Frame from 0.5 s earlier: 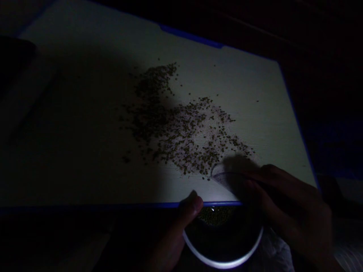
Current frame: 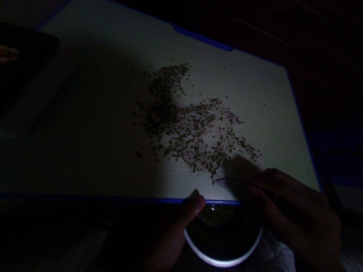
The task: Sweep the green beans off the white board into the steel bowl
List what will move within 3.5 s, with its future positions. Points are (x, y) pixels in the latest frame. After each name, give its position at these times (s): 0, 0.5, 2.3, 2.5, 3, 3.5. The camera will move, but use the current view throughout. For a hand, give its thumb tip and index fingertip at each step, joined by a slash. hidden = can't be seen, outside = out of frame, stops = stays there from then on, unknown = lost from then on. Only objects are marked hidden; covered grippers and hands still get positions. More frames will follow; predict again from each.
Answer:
steel bowl: (222, 228) (210, 225) (207, 227) (207, 226) (208, 227) hidden
small thin scraper: (230, 180) (217, 191) (211, 198) (216, 183) (229, 154) (224, 187)
left hand: (193, 193)/(195, 180) (183, 192)/(182, 171) (183, 190)/(187, 176) (181, 190)/(178, 174) (179, 190)/(177, 173) unknown
right hand: (249, 189)/(242, 185) (250, 207)/(235, 206) (250, 215)/(231, 213) (247, 200)/(234, 196) (249, 170)/(240, 161) (250, 196)/(237, 192)

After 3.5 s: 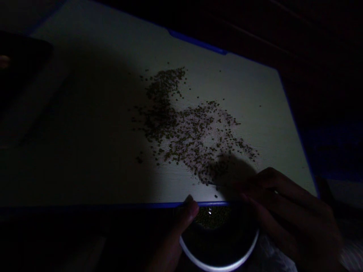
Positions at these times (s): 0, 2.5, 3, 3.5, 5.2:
steel bowl: hidden (217, 231) (208, 230) stops
small thin scraper: (226, 187) (227, 189) (213, 199) (223, 181) hidden
right hand: (251, 195)/(239, 192) (253, 205)/(242, 197) (252, 226)/(231, 218) (251, 200)/(239, 192) unknown

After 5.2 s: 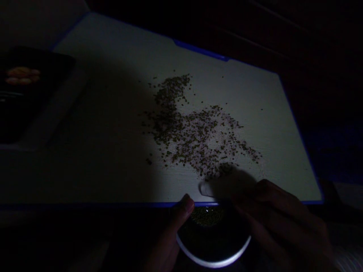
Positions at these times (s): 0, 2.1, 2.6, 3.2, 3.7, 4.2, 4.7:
steel bowl: (214, 230) (212, 225) (216, 226) (214, 226) (209, 228) (206, 231) (208, 231)
small thin scraper: hidden (193, 158) (204, 181) (233, 171) (219, 163) (199, 179) (206, 135)
pile of green mung beans: (196, 133) (190, 133) (197, 139) (197, 140) (195, 139) (191, 136) (189, 136)
left hand: (187, 195)/(184, 181) (176, 199)/(172, 176) (182, 197)/(186, 178) (180, 196)/(176, 175) (172, 198)/(171, 177) (170, 201)/(166, 178) (170, 201)/(165, 179)

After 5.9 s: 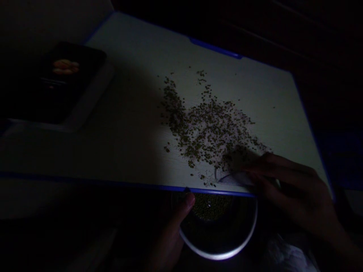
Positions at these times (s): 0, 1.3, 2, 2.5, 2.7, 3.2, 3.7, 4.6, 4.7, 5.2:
small thin scraper: (230, 175) (229, 181) (222, 180) (222, 179) (222, 178) (224, 180) (223, 177) (219, 182) (222, 177) (216, 175)
right hand: (250, 178)/(242, 174) (255, 189)/(246, 188) (252, 190)/(241, 190) (251, 187)/(242, 189) (251, 189)/(240, 188) (258, 190)/(247, 190) (260, 189)/(249, 187) (250, 195)/(239, 192) (249, 188)/(239, 187) (242, 191)/(233, 188)

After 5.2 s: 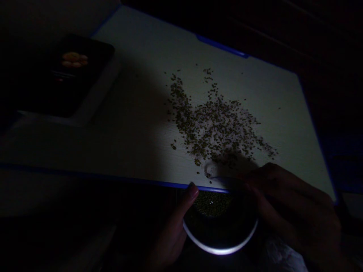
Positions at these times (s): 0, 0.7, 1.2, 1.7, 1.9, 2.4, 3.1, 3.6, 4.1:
small thin scraper: (222, 174) (222, 171) (221, 180) (224, 171) (225, 175) (226, 177) (226, 166) (221, 176) (219, 171)
right hand: (249, 190)/(239, 187) (250, 187)/(239, 186) (255, 194)/(241, 189) (251, 187)/(240, 183) (255, 190)/(243, 186) (255, 192)/(244, 188) (249, 182)/(242, 179) (248, 192)/(236, 186) (246, 187)/(234, 184)

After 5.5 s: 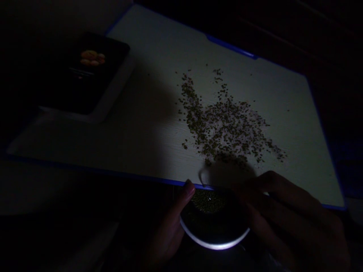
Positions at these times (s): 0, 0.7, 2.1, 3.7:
steel bowl: (217, 214) (211, 213) (211, 214) (196, 212)
small thin scraper: (217, 183) (224, 162) (211, 162) (192, 139)
pile of green mung beans: (225, 126) (225, 126) (225, 126) (220, 120)
left hand: (193, 182)/(191, 164) (184, 179)/(179, 163) (186, 179)/(186, 166) (161, 182)/(160, 166)
right hand: (252, 199)/(237, 198) (247, 180)/(236, 175) (239, 182)/(227, 178) (212, 147)/(203, 145)

